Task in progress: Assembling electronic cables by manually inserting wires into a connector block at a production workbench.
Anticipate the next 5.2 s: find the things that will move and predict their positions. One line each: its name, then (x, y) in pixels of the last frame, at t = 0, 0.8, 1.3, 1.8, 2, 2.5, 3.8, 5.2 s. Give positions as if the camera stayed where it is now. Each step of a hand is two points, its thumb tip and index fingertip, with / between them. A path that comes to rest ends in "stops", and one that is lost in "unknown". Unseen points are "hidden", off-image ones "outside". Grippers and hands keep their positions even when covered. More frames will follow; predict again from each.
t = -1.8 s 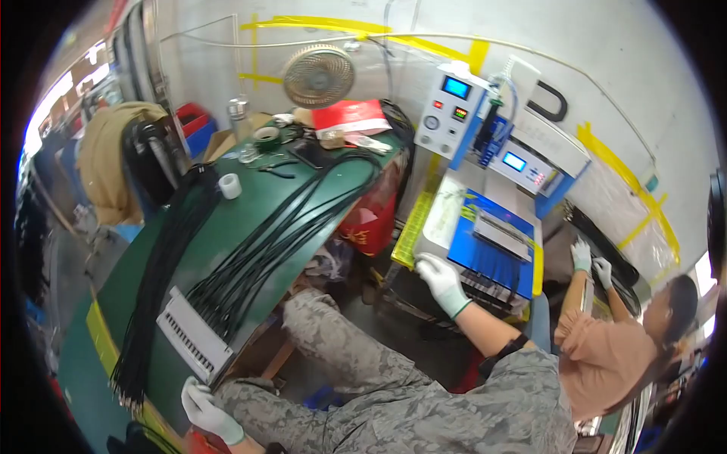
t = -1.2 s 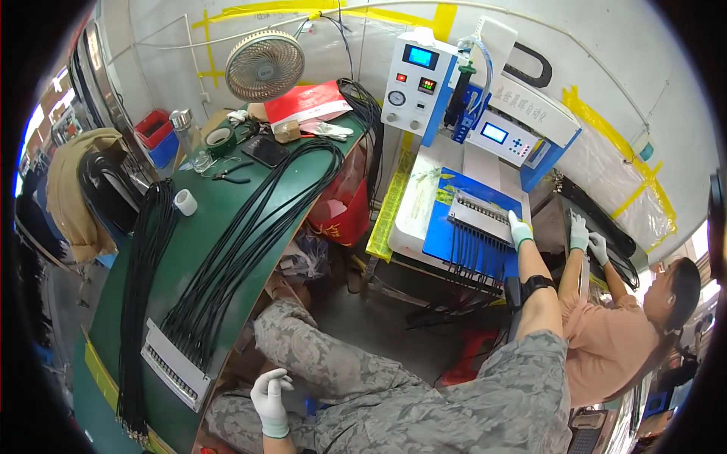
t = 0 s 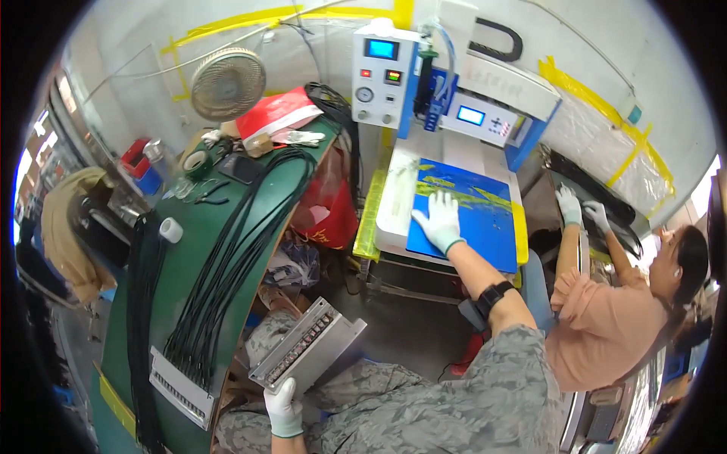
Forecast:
hinged metal cable fixture: (309, 348) (215, 385) (224, 382) (177, 342) (179, 342) (177, 346) (174, 304) hidden
metal fixture loaded with black cables: (182, 387) (188, 367) (147, 349) (560, 79) (507, 179) (473, 203) (470, 212) (488, 200)
small bunch of black cables: hidden (269, 372) (290, 366) (249, 334) (252, 331) (249, 338) (258, 313) (267, 304)
left hand: (292, 382)/(280, 361) (231, 391)/(230, 382) (231, 402)/(225, 389) (166, 366)/(165, 358) (165, 364)/(167, 354) (162, 372)/(167, 365) (150, 363)/(154, 359) (152, 347)/(163, 347)
right hand: (418, 212)/(441, 195) (166, 363)/(165, 345) (167, 293)/(165, 273) (589, 115)/(566, 110) (544, 174)/(534, 186) (508, 192)/(506, 203) (502, 222)/(503, 218) (584, 213)/(616, 209)

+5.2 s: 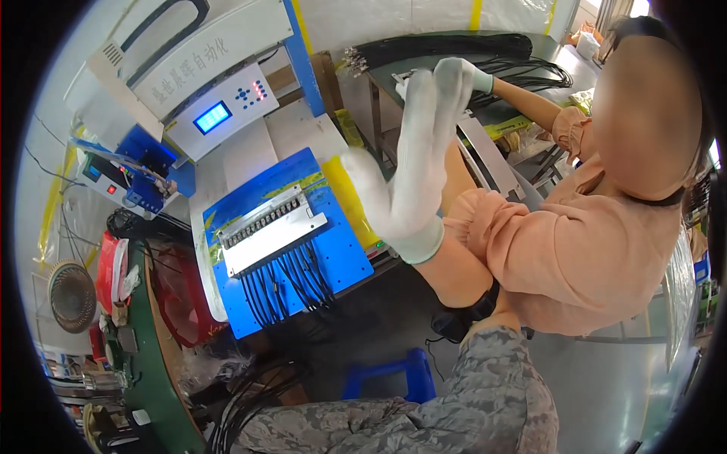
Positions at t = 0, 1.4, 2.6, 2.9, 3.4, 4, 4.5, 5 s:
small bunch of black cables: (244, 403) (241, 413) (240, 434) (237, 453) (228, 447) (224, 443) outside outside
right hand: (348, 153)/(409, 82) (373, 244)/(360, 201) (213, 435)/(195, 427) (204, 452)/(203, 451) (188, 440)/(188, 420) (182, 414)/(186, 407) (189, 440)/(172, 428) (227, 446)/(235, 441)

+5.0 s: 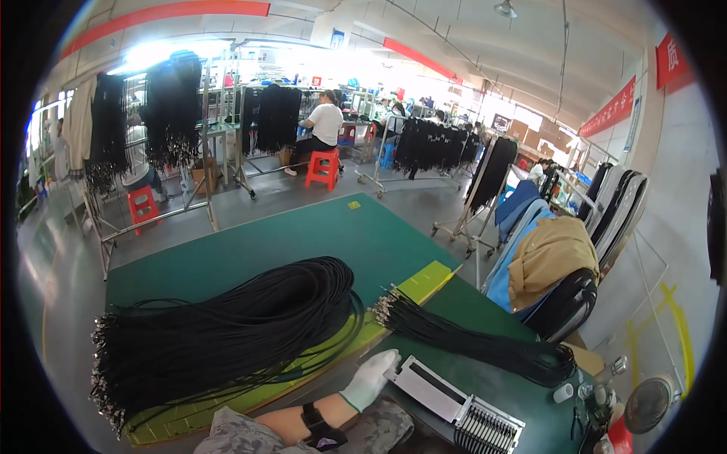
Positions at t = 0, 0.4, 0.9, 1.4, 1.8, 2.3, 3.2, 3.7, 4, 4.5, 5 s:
small bunch of black cables: (479, 443) (477, 453) (498, 448) outside outside (445, 436) (467, 339) hidden hidden hidden hidden
left hand: (393, 357)/(401, 350) (436, 412)/(454, 375) (439, 424)/(458, 386) (437, 424)/(459, 385) outside/(471, 453) (427, 342)/(436, 364) (403, 350)/(430, 324) (422, 322)/(429, 318) (408, 314)/(418, 311) (465, 323)/(477, 297) (530, 361)/(529, 337)
right hand: outside outside outside outside outside outside (501, 420)/(523, 398) (523, 441)/(534, 431) (512, 435)/(524, 428) (512, 432)/(528, 422) (530, 397)/(538, 380)

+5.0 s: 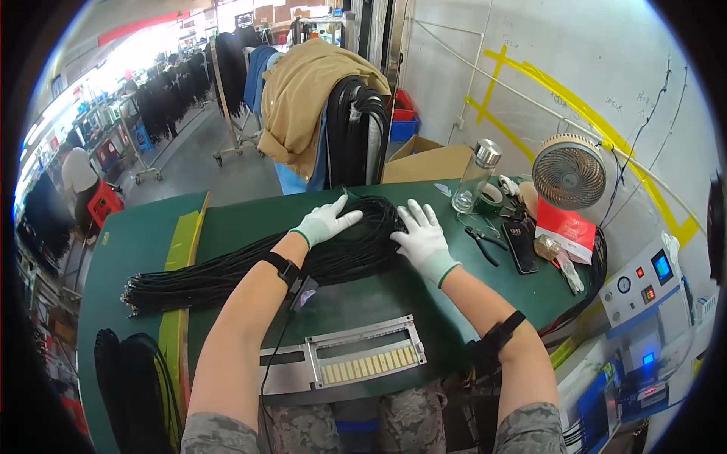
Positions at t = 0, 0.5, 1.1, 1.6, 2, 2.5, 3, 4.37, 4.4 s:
long bundle of black cables: (273, 263) (268, 271) (281, 279) (290, 270) (290, 270) (290, 270) (290, 270) (257, 280) (257, 281)
small roll of clear wrapping film: (432, 236) (432, 236) (446, 233) (456, 296) (425, 349) (451, 347) (441, 316) (364, 255) (364, 256)
left hand: (359, 224)/(341, 196) (367, 271)/(349, 215) (372, 271)/(359, 246) (406, 320)/(397, 281) (368, 337)/(366, 339) (367, 336)/(366, 336) (338, 309)/(338, 308) (362, 264)/(365, 266) (362, 263)/(366, 266)
right hand: (399, 256)/(390, 233) (420, 273)/(407, 253) (435, 245)/(445, 216) (437, 306)/(456, 263) (400, 331)/(393, 301) (440, 337)/(416, 327) (411, 315)/(415, 307) (366, 243)/(370, 253) (366, 241)/(368, 254)

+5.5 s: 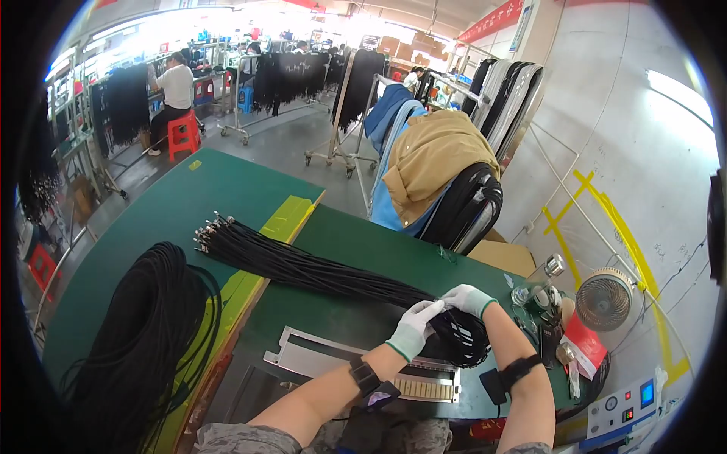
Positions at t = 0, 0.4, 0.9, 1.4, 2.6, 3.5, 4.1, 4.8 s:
long bundle of black cables: (341, 278) (345, 272) (335, 273) (333, 279) (350, 290) (351, 288) (345, 283) (353, 284)
small roll of clear wrapping film: (450, 302) (440, 309) (425, 318) (433, 322) (442, 290) (423, 331) (440, 299) (427, 298)
left hand: (440, 299)/(440, 303) (440, 271)/(443, 275) (434, 274)/(436, 278) (423, 301)/(424, 305) (423, 321)/(418, 322) (433, 323)/(420, 298) (413, 291)/(428, 303) (436, 328)/(418, 291)
right hand: (444, 296)/(444, 296) (456, 351)/(450, 345) (425, 320)/(425, 327) (450, 315)/(449, 331) (435, 306)/(439, 283) (450, 293)/(450, 286) (451, 296)/(460, 276) (435, 276)/(425, 279)

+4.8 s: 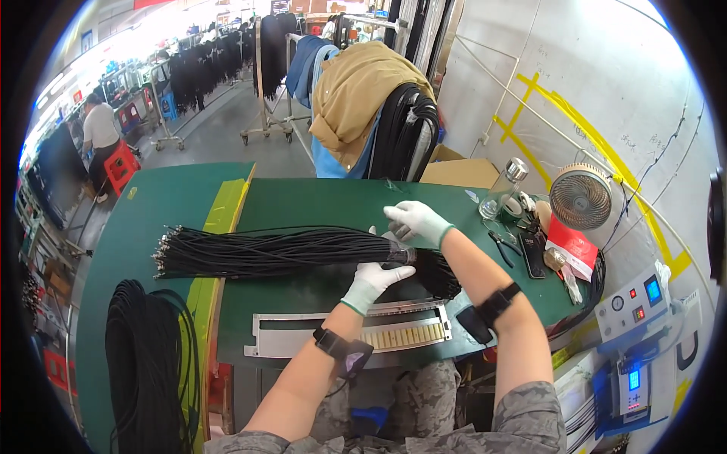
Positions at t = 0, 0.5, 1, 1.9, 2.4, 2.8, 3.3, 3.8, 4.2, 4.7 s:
small roll of clear wrapping film: (392, 237) (392, 273) (390, 279) (393, 229) (385, 227) (380, 235) (373, 247) (363, 263) (427, 218) (437, 222)
left hand: (408, 267)/(380, 233) (387, 246)/(376, 243) (367, 234)/(399, 252) (369, 235)/(394, 247) (388, 253)/(369, 234) (400, 267)/(387, 266) (394, 266)/(388, 276) (348, 247)/(354, 236) (359, 274)/(366, 254) (303, 293)/(330, 290)
right hand: (393, 213)/(385, 218) (397, 233)/(398, 228) (399, 293)/(393, 264) (396, 212)/(391, 211) (377, 221)/(381, 225) (374, 263)/(388, 232) (371, 249)/(385, 224) (369, 275)/(360, 247) (424, 214)/(434, 205) (412, 261)/(416, 243)

